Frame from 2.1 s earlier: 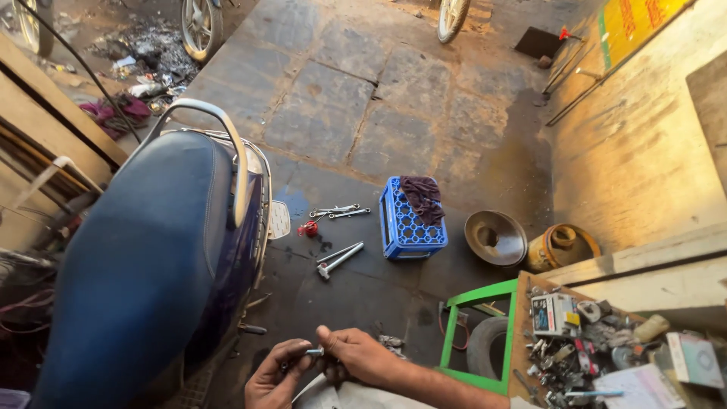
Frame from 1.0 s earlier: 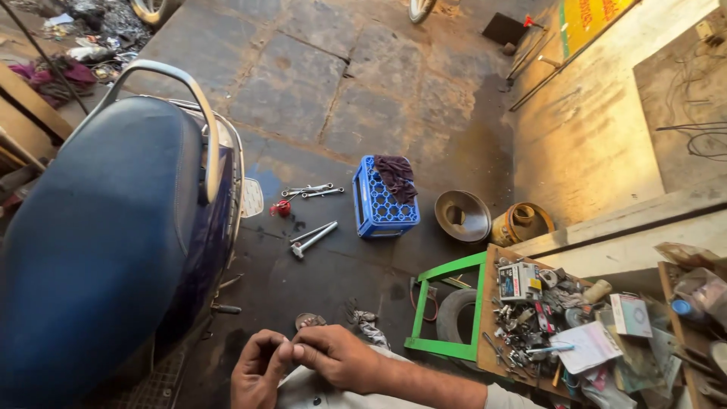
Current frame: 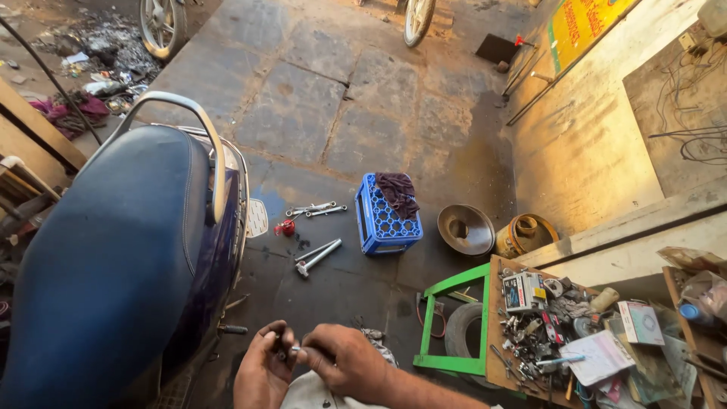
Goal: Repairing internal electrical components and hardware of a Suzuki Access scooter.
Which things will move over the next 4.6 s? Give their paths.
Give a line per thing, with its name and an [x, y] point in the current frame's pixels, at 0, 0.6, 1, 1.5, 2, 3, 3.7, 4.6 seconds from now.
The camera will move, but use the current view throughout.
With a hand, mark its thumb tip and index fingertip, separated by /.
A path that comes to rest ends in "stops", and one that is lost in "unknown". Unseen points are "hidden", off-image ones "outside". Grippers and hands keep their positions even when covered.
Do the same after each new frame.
small silver bolts and nuts: [284, 350] [289, 333] [302, 341] [296, 344] [297, 347] [297, 348] [287, 350] [220, 390]
left hand: [271, 335]/[284, 325] [277, 341]/[293, 316] [291, 339]/[305, 332] [290, 348]/[295, 341] [294, 353]/[296, 343] [292, 355]/[294, 344] [281, 355]/[283, 343] [218, 398]/[217, 387]
right hand: [302, 360]/[306, 350] [304, 366]/[292, 354] [305, 350]/[304, 338] [310, 350]/[297, 327] [308, 358]/[305, 347] [302, 360]/[300, 348] [296, 367]/[292, 354] [238, 402]/[231, 390]

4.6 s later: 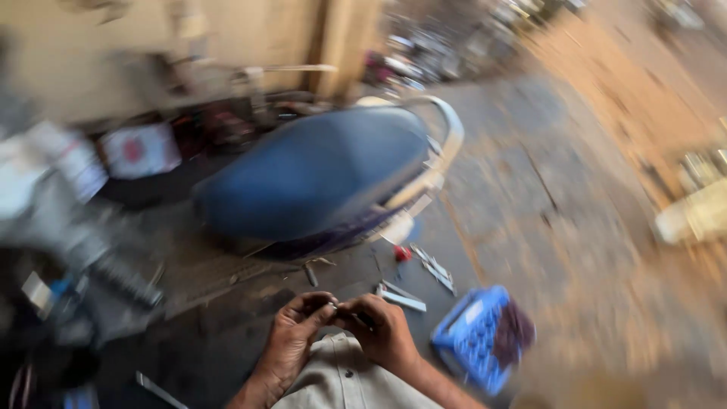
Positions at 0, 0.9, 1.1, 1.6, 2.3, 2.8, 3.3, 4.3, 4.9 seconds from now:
small silver bolts and nuts: [334, 304] [247, 309] [258, 296] [312, 295] [302, 284] hidden hidden [376, 314] [342, 312]
left hand: [329, 308]/[332, 300] [237, 313]/[240, 302] [247, 297]/[254, 288] [308, 287]/[315, 284] [303, 276]/[311, 273] unknown
right hand: [338, 324]/[342, 312] [472, 202]/[482, 177] [559, 258]/[597, 253] outside [696, 385]/outside [693, 353]/outside [438, 320]/[471, 302] [402, 332]/[411, 332] [613, 360]/outside

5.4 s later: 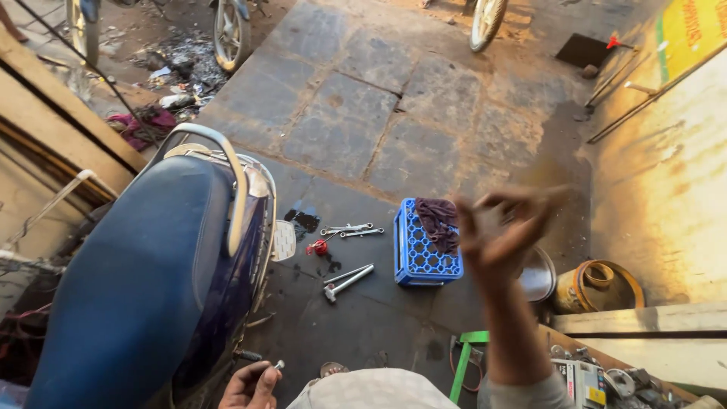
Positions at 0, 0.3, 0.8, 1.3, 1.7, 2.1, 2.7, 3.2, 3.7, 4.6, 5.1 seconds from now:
small silver bolts and nuts: [278, 365] [281, 364] [297, 364] [279, 385] [282, 399] outside outside outside outside outside outside
single silver bolt: hidden hidden hidden [318, 341] [269, 384] hidden hidden hidden hidden hidden hidden
left hand: [274, 369]/[267, 367] [277, 366]/[269, 361] [292, 371]/[288, 366] [278, 367]/[283, 359] [266, 369]/[287, 358] [276, 400]/[283, 380] outside outside outside outside outside
right hand: [456, 200]/[551, 187] [321, 321]/[322, 324] [302, 361]/[311, 367] [323, 331]/[311, 329] [280, 386]/[261, 370] [312, 370]/[295, 368] outside outside outside outside outside

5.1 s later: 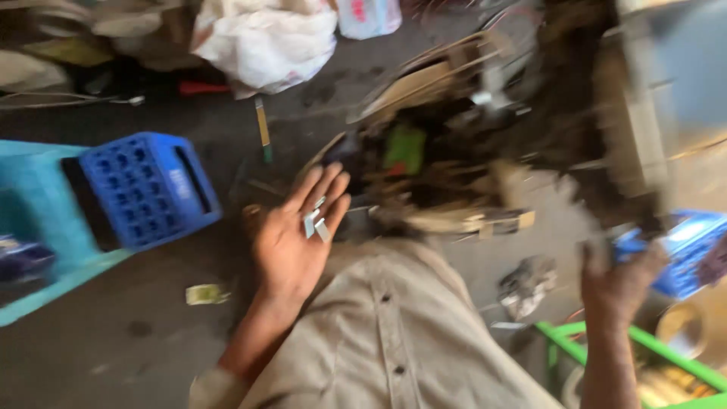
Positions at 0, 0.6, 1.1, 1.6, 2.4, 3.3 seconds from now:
small silver bolts and nuts: [316, 224] [297, 178] [321, 161] [400, 187] [421, 130] [438, 88]
left hand: [290, 201]/[324, 169] [289, 162]/[323, 139] [314, 161]/[324, 163] [380, 189]/[383, 190] [416, 124]/[404, 129] [439, 81]/[434, 87]
right hand: [569, 248]/[642, 234] [294, 202]/[300, 183] [331, 177]/[329, 152] [415, 194]/[423, 186] [577, 168]/[561, 184] [471, 139]/[480, 143]

